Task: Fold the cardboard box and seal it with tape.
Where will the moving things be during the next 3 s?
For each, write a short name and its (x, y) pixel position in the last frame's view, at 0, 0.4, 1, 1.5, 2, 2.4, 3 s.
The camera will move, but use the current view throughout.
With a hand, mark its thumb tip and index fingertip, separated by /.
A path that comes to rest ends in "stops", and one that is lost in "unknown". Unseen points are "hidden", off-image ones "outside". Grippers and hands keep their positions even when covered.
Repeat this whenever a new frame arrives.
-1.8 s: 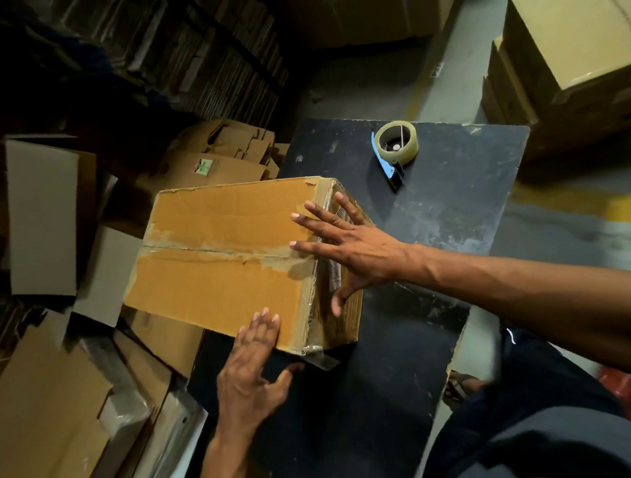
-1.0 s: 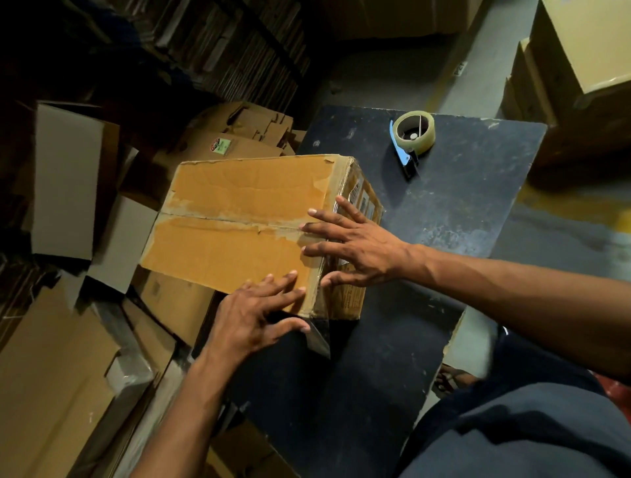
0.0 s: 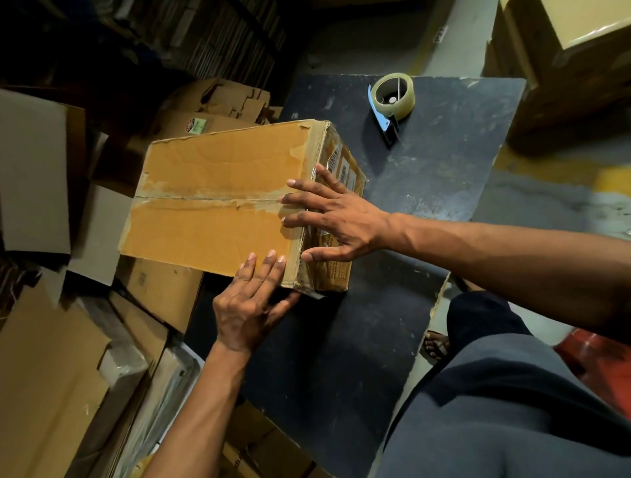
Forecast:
small taped cardboard box: (244, 205) (239, 212) (216, 236) (213, 236) (220, 218) stops
left hand: (294, 286)/(277, 256) (302, 288)/(279, 254) (304, 290)/(272, 256) (303, 291)/(273, 253) (309, 283)/(277, 250) (313, 274)/(283, 256) (297, 276)/(277, 252)
right hand: (301, 249)/(285, 214) (301, 251)/(287, 215) (298, 250)/(283, 223) (299, 255)/(285, 219) (302, 254)/(285, 217) (310, 276)/(282, 212) (295, 263)/(285, 217)

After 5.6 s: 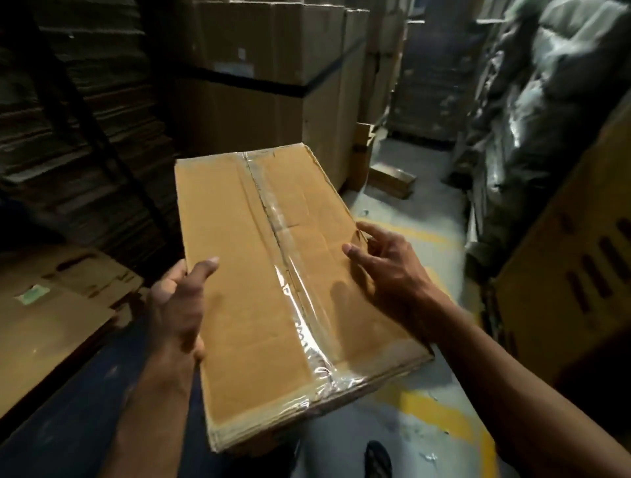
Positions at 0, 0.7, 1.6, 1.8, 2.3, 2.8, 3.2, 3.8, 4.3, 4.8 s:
small taped cardboard box: (291, 291) (483, 237) (464, 233) (452, 240) (442, 251) (440, 237) (440, 237) hidden hidden hidden
left hand: (212, 253)/(214, 255) (443, 219)/(434, 228) (444, 236)/(441, 240) (437, 241)/(431, 247) (439, 256)/(426, 263) (424, 254)/(423, 255) (381, 250)/(375, 254) (225, 262)/(217, 264) (77, 279)/(72, 279) (25, 254)/(26, 254)
right hand: (351, 252)/(350, 226) (514, 220)/(513, 212) (484, 245)/(485, 242) (472, 256)/(470, 253) (456, 269)/(462, 269) (448, 262)/(445, 263) (390, 252)/(386, 251) (250, 251)/(249, 250) (57, 239)/(50, 242) (14, 205)/(9, 208)

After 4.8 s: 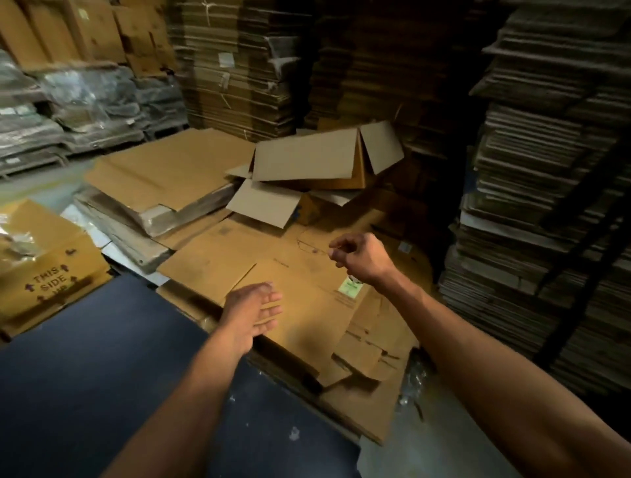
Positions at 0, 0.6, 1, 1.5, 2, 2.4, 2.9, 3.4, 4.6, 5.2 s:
large Crompton cardboard box: (325, 160) (325, 160) (337, 158) (326, 162) (310, 205) (314, 201) (299, 196) (170, 224) (10, 435) (36, 413)
open cardboard box with pale flaps: (291, 202) (289, 196) (288, 203) (281, 212) (264, 211) stops
left hand: (270, 288)/(276, 287) (294, 201)/(293, 208) (282, 209)/(281, 215) (285, 205)/(284, 206) (271, 264)/(219, 223) (271, 203)/(283, 183) (235, 186)/(254, 165) outside outside (64, 290)/(78, 283)
right hand: (329, 251)/(330, 248) (337, 174)/(345, 177) (338, 171)/(337, 176) (325, 147)/(321, 154) (318, 217)/(315, 224) (317, 228)/(338, 219) (277, 212)/(349, 218) (104, 326)/(217, 296) outside outside

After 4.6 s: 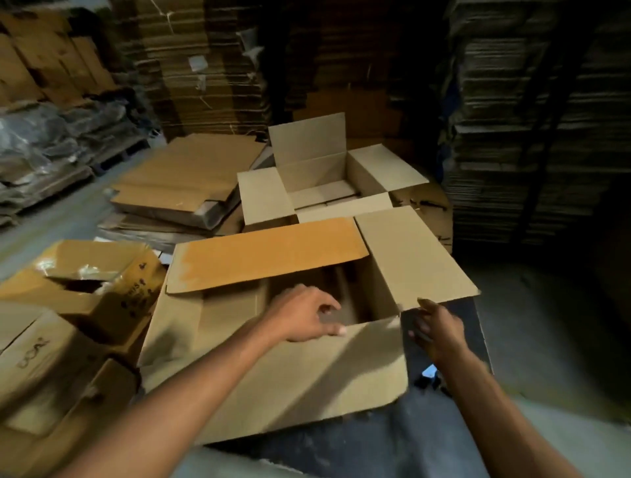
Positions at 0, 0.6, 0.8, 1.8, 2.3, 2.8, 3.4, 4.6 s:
large Crompton cardboard box: (296, 310) (282, 292) (264, 272) (255, 278) (251, 287) (229, 282) (242, 280) (257, 293)
left hand: (349, 334)/(340, 303) (294, 211)/(295, 208) (267, 157)/(257, 157) (267, 205)/(264, 180) (148, 312)/(151, 324) (101, 318)/(104, 328) (221, 287)/(217, 267) (242, 192)/(234, 170)
right hand: (420, 307)/(416, 308) (404, 258)/(417, 240) (368, 263)/(383, 246) (275, 314)/(295, 292) (183, 246)/(187, 222) (182, 240)/(180, 217) (222, 189)/(227, 170) (266, 260)/(271, 244)

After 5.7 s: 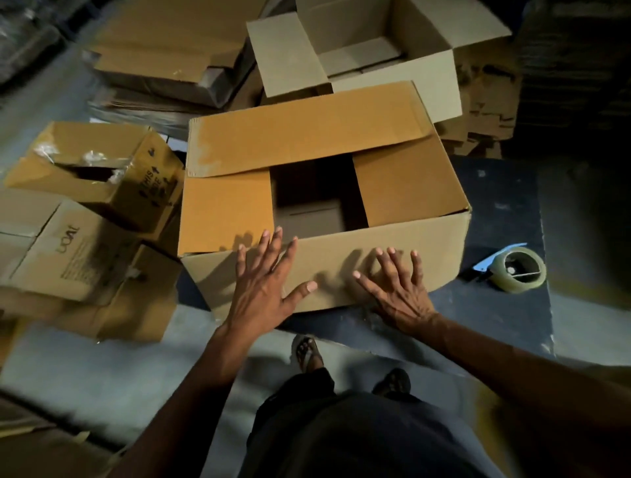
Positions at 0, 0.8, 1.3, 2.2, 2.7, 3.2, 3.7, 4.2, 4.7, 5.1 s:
large Crompton cardboard box: (320, 202) (330, 207) (316, 211) (293, 203) (295, 211) (345, 212) (350, 206) (350, 200) stops
blue tape dispenser with tape roll: (513, 268) (513, 268) (513, 268) (513, 268) (530, 210) (402, 123) (304, 136) (255, 147) (204, 141) (223, 170)
left hand: (310, 280)/(293, 237) (328, 229)/(321, 224) (303, 174)/(299, 153) (384, 172)/(361, 153) (386, 174)/(364, 166) (338, 179)/(314, 151) (254, 155)/(249, 150) (212, 128)/(244, 143) (182, 164)/(190, 172) (182, 190)/(191, 193)
right hand: (371, 297)/(359, 263) (394, 209)/(395, 223) (379, 152)/(395, 117) (503, 224)/(491, 213) (530, 209)/(550, 215) (414, 129)/(424, 120) (325, 156)/(317, 129) (274, 172)/(271, 131) (229, 166)/(219, 128) (246, 184)/(234, 155)

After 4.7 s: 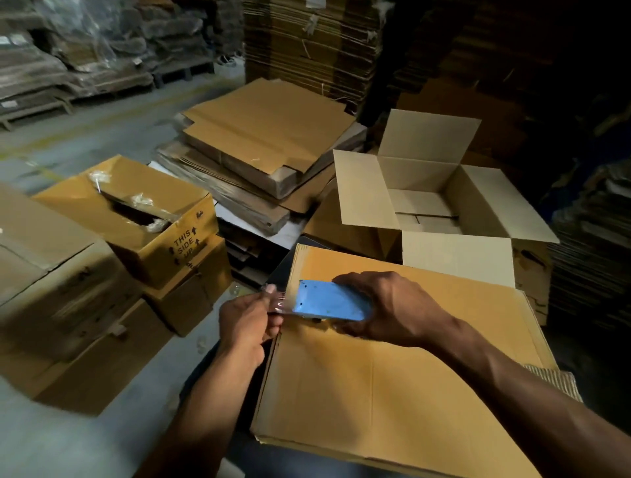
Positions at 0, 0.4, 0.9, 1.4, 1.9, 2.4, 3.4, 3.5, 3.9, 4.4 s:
large Crompton cardboard box: (409, 360) (409, 360) (388, 344) (382, 347) (392, 356) (406, 357) (398, 371) (392, 373) (393, 375) (397, 375)
blue tape dispenser with tape roll: (333, 304) (328, 319) (325, 323) (323, 324) (329, 322) (433, 335) (406, 345) (393, 348) stops
left hand: (273, 288)/(276, 297) (253, 304)/(259, 310) (273, 315)/(278, 323) (255, 309)/(255, 300) (313, 346)/(292, 291) (316, 350)/(300, 295) (332, 372)/(314, 310) (319, 371)/(306, 309) (324, 378)/(307, 310) (325, 357)/(303, 322)
right hand: (338, 326)/(335, 278) (332, 333)/(326, 294) (321, 332)/(317, 302) (324, 349)/(304, 301) (333, 338)/(302, 302) (432, 346)/(405, 311) (413, 352)/(393, 321) (394, 355)/(378, 326) (391, 351)/(372, 327) (387, 353)/(371, 327)

